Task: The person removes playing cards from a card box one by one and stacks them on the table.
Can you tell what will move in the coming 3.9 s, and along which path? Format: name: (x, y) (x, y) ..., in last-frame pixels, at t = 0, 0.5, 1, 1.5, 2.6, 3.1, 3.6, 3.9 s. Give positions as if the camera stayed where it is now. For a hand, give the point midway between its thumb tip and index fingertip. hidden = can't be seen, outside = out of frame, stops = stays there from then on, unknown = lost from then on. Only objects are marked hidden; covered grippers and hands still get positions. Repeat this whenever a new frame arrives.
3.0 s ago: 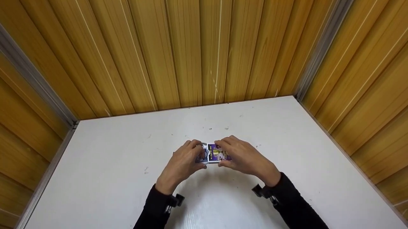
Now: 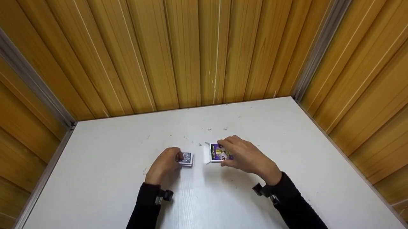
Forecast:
left hand: (183, 165) (181, 166) (181, 164) (179, 160) (208, 154) (209, 158) (208, 157) (203, 154)

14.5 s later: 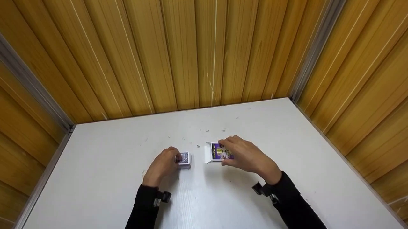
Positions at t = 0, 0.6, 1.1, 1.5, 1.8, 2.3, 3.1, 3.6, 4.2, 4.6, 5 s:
left hand: (182, 166) (181, 168) (179, 166) (181, 167) (187, 154) (207, 153) (209, 159) (208, 160) (205, 158) (207, 165) (206, 164)

